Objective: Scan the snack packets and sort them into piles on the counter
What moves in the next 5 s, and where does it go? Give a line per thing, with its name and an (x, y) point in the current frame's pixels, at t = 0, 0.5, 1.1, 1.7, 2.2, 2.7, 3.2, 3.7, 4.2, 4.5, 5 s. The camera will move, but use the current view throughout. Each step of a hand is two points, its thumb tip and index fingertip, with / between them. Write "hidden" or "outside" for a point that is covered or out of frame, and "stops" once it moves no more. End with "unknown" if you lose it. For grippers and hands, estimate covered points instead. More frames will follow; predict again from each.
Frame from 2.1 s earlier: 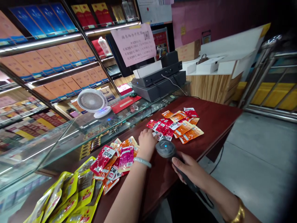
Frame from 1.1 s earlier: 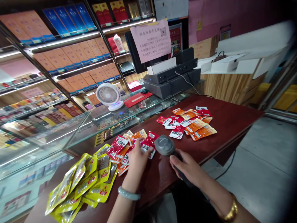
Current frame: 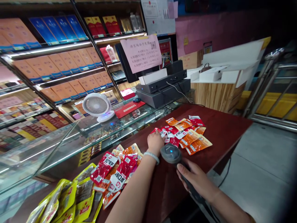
gray handheld barcode scanner: (180, 165) (177, 171) (159, 182) (174, 175) (186, 169) (177, 169) (165, 174) (181, 175) (195, 172) (186, 173) (169, 181)
red and white snack packet: (159, 133) (147, 147) (127, 167) (119, 177) (119, 177) (119, 177) hidden hidden hidden hidden hidden
red and white snack packet: (169, 133) (169, 133) (169, 133) (169, 133) (163, 136) (154, 153) (122, 163) (115, 167) (115, 167) (115, 167) hidden
red and white snack packet: (175, 141) (175, 141) (175, 141) (175, 141) (175, 141) (175, 141) (175, 141) (175, 141) (169, 145) (151, 157) (135, 172)
left hand: (166, 136)/(158, 131) (140, 143)/(144, 149) (117, 163)/(122, 168) (145, 148)/(139, 143) (164, 138)/(155, 137) (153, 157)/(146, 152) (123, 165)/(115, 160) (150, 157)/(147, 147) (167, 154)/(165, 154) (145, 162)/(147, 160) (123, 190)/(129, 179)
right hand: (176, 162)/(175, 167) (173, 169)/(174, 174) (154, 183)/(157, 187) (170, 174)/(170, 176) (181, 168)/(180, 172) (173, 167)/(174, 173) (161, 174)/(164, 179) (176, 174)/(177, 178) (191, 170)/(190, 174) (183, 171)/(185, 178) (165, 181)/(168, 188)

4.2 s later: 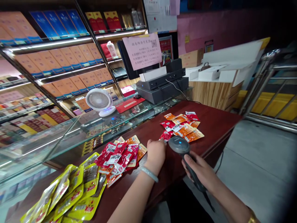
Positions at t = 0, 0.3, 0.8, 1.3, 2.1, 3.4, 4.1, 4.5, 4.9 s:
gray handheld barcode scanner: (186, 156) (178, 157) (164, 162) (151, 172) (157, 162) (180, 151) (147, 166) (134, 168) (142, 166)
red and white snack packet: (166, 137) (149, 147) (135, 158) (122, 166) (123, 161) hidden hidden hidden hidden
red and white snack packet: (168, 125) (168, 125) (168, 125) (168, 125) (168, 125) (159, 141) (126, 156) (124, 161) (122, 163)
left hand: (163, 144)/(162, 144) (143, 150)/(146, 149) (125, 172)/(129, 163) (109, 180)/(116, 174) (107, 169)/(108, 164) (155, 147)/(153, 148) (119, 164)/(117, 169) (117, 169)/(115, 174) (103, 165)/(101, 170)
right hand: (183, 154)/(182, 159) (176, 154)/(177, 162) (160, 162)/(163, 169) (151, 166)/(146, 175) (157, 156)/(153, 164) (178, 146)/(177, 155) (146, 161)/(149, 172) (131, 161)/(133, 172) (141, 161)/(145, 170)

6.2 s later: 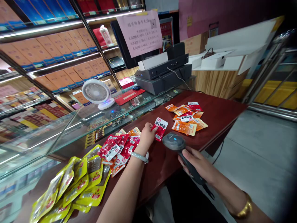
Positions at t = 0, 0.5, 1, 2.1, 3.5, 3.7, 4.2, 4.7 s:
gray handheld barcode scanner: (182, 153) (165, 160) (160, 160) (203, 148) (213, 152) (217, 150) (201, 146) (188, 145)
red and white snack packet: (160, 129) (143, 132) (120, 140) stops
orange snack packet: (184, 128) (184, 128) (184, 128) (177, 131) (141, 137) (141, 137) (141, 137) hidden
orange snack packet: (199, 125) (199, 125) (199, 125) (199, 125) (199, 125) (191, 125) (175, 132) (151, 133)
left hand: (156, 128)/(153, 127) (136, 134)/(134, 131) (118, 143)/(112, 140) (174, 133)/(168, 129) (190, 127)/(183, 123) (186, 130)/(179, 124) (169, 135)/(165, 129) (149, 132)/(149, 123)
right hand: (180, 149)/(179, 156) (162, 158)/(164, 164) (158, 158)/(158, 163) (203, 144)/(200, 152) (211, 146)/(208, 155) (215, 145)/(213, 155) (200, 143)/(197, 150) (186, 142)/(182, 147)

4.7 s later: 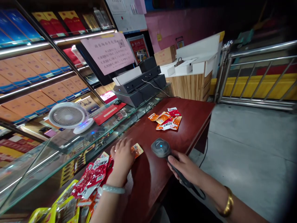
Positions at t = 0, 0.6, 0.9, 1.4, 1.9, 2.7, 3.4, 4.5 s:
gray handheld barcode scanner: (170, 158) (177, 145) (177, 150) (176, 156) (167, 156) (160, 157) (180, 145) (169, 158)
orange snack packet: (154, 117) (154, 118) (151, 132) (152, 136) (150, 131) (131, 147) (131, 147) hidden
orange snack packet: (163, 118) (163, 118) (163, 118) (163, 118) (163, 118) (163, 118) (164, 117) (139, 142)
left hand: (133, 150)/(132, 140) (162, 125)/(158, 120) (158, 143)/(156, 135) (153, 137)/(143, 136) (144, 134)/(144, 134) (124, 142)/(118, 141) (162, 121)/(158, 118) (131, 142)/(131, 143)
right hand: (167, 156)/(166, 161) (174, 142)/(174, 149) (174, 147)/(173, 153) (172, 152)/(174, 159) (164, 153)/(166, 160) (156, 153)/(159, 160) (176, 140)/(175, 148) (166, 155)/(167, 161)

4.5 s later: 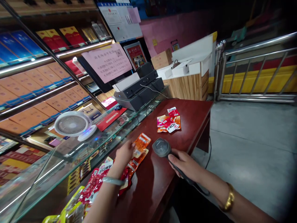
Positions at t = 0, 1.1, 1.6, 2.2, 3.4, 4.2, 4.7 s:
gray handheld barcode scanner: (170, 157) (176, 150) (166, 161) (173, 159) (169, 161) (179, 155) (189, 151)
magenta snack packet: (162, 121) (151, 130) (146, 156) (134, 155) (123, 166) hidden hidden
orange snack packet: hidden (163, 123) (163, 123) (163, 123) (149, 151) (130, 162) (130, 162)
left hand: (134, 145)/(134, 146) (147, 133)/(144, 134) (143, 156)/(141, 158) (135, 149)/(132, 147) (144, 154)/(142, 156) (152, 142)/(148, 141) (171, 131)/(157, 123)
right hand: (167, 155)/(169, 161) (173, 147)/(174, 156) (164, 157)/(167, 167) (170, 156)/(170, 163) (166, 156)/(168, 165) (176, 151)/(177, 158) (187, 149)/(187, 156)

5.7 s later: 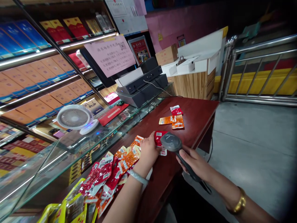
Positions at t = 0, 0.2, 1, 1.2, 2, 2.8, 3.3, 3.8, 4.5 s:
gray handheld barcode scanner: (179, 154) (180, 152) (182, 147) (182, 149) (171, 163) (199, 139) (191, 137) (184, 139) (196, 131)
red and white snack packet: (161, 141) (147, 148) (137, 153) (134, 154) (134, 154) (134, 154) (134, 154) hidden hidden
orange snack packet: (166, 120) (166, 120) (167, 122) (164, 126) (135, 152) hidden hidden hidden hidden
orange snack packet: (178, 122) (178, 122) (178, 122) (178, 122) (178, 122) (177, 123) (168, 131) (149, 146) hidden
left hand: (159, 147)/(153, 133) (141, 150)/(140, 147) (168, 125)/(164, 119) (163, 126)/(159, 123) (132, 151)/(132, 149) (177, 126)/(170, 123) (170, 135)/(163, 130) (154, 134)/(152, 130) (176, 116)/(175, 111)
right hand: (178, 150)/(177, 158) (178, 149)/(178, 156) (181, 143)/(179, 150) (180, 146)/(178, 151) (168, 161)/(169, 167) (198, 135)/(197, 144) (191, 132)/(191, 142) (182, 135)/(182, 142) (194, 127)/(194, 135)

